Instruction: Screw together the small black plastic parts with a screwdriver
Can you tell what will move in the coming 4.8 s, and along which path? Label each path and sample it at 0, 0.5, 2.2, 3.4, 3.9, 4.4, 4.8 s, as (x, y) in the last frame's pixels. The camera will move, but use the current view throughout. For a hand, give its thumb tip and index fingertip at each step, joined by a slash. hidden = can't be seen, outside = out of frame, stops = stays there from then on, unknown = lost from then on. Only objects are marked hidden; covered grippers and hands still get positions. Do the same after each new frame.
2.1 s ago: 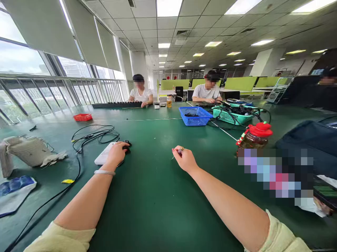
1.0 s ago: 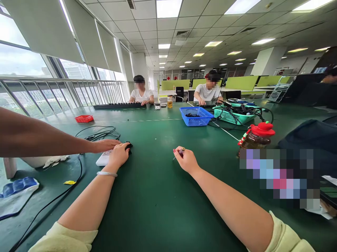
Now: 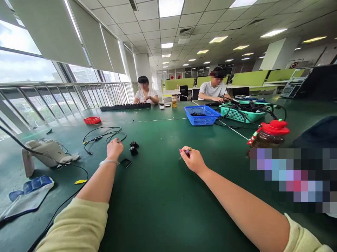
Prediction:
small screwdriver: (185, 153) (185, 153) (184, 154) (184, 154) (184, 154) (175, 127) (196, 152)
left hand: (121, 142)/(118, 138) (123, 143)/(117, 140) (121, 140)/(119, 136) (130, 149)/(135, 146) (134, 149)/(135, 146) stops
right hand: (181, 150)/(184, 157) (180, 149)/(184, 157) (180, 151)/(184, 158) (180, 151)/(184, 158) (180, 151)/(183, 159) (173, 130)/(172, 131) (191, 144)/(194, 156)

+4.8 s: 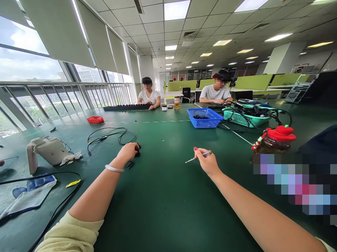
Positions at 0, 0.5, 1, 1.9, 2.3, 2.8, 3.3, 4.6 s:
left hand: (135, 152)/(139, 148) (135, 153)/(138, 149) (133, 152)/(138, 149) (134, 152)/(138, 149) (134, 150)/(140, 148) (139, 143)/(136, 146) (142, 147)/(135, 152) (134, 148)/(129, 144)

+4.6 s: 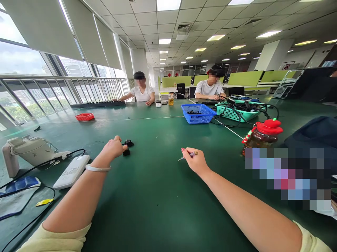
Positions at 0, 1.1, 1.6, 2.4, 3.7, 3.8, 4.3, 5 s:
small screwdriver: (189, 155) (188, 156) (188, 156) (189, 156) (190, 158) (187, 160) (187, 160) (174, 180)
black plastic housing block: (126, 153) hidden hidden hidden (175, 161) (176, 162) (175, 162) (173, 160)
left hand: (126, 146)/(120, 142) (134, 146)/(126, 151) (134, 145)/(126, 150) (136, 146)/(127, 151) (174, 164)/(176, 159) (175, 164)/(176, 160) (175, 165)/(177, 160) (172, 167)/(177, 160)
right hand: (183, 149)/(189, 160) (182, 149)/(189, 160) (182, 149)/(189, 160) (182, 149)/(189, 161) (182, 153)/(187, 163) (179, 156)/(184, 165) (181, 157)/(184, 160) (170, 174)/(173, 177)

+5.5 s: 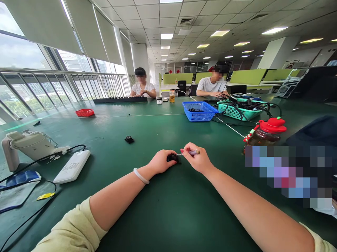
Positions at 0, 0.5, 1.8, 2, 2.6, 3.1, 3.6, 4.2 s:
small screwdriver: (189, 153) (183, 166) (183, 165) (177, 174) (189, 148) (187, 154) (176, 177) (191, 152)
right hand: (181, 150)/(186, 156) (176, 163)/(179, 167) (174, 163)/(179, 168) (169, 168)/(175, 170) (188, 141)/(189, 149) (180, 151)/(183, 157) (168, 175)/(177, 176) (187, 145)/(188, 156)

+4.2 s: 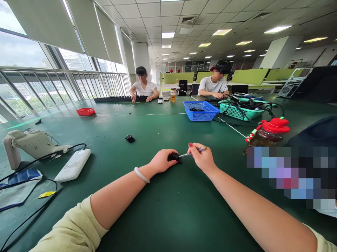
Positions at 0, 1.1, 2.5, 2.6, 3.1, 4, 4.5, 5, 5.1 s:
small screwdriver: (193, 152) (197, 146) (183, 148) (182, 148) (184, 147) (193, 141) (193, 146) stops
left hand: (176, 162)/(178, 155) (176, 163)/(177, 147) (176, 163)/(178, 156) (176, 163)/(178, 155) (176, 163)/(178, 156) (168, 153)/(170, 153) (155, 143)/(156, 140) (92, 155)/(79, 155) (93, 154)/(83, 154)
right hand: (189, 144)/(189, 156) (197, 135)/(193, 149) (179, 150)/(181, 142) (178, 150)/(180, 142) (183, 147)/(182, 139) (191, 140)/(193, 141) (192, 143)/(195, 139) stops

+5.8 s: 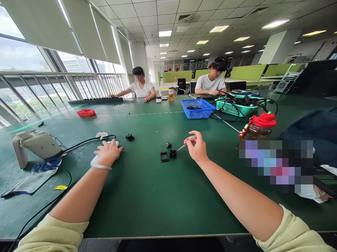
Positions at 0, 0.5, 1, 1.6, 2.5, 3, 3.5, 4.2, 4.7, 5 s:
black plastic housing block: (173, 154) (173, 154) (171, 152) (128, 142) (123, 144) stops
left hand: (122, 145)/(114, 141) (176, 159)/(173, 143) (174, 153)/(174, 151) (127, 145)/(132, 142) (121, 136)/(120, 131) (122, 138)/(124, 135) (120, 139)/(124, 139) (123, 136)/(123, 136) (126, 137)/(121, 141) (128, 136)/(122, 141)
right hand: (188, 140)/(189, 134) (180, 141)/(181, 140) (187, 140)/(188, 134) stops

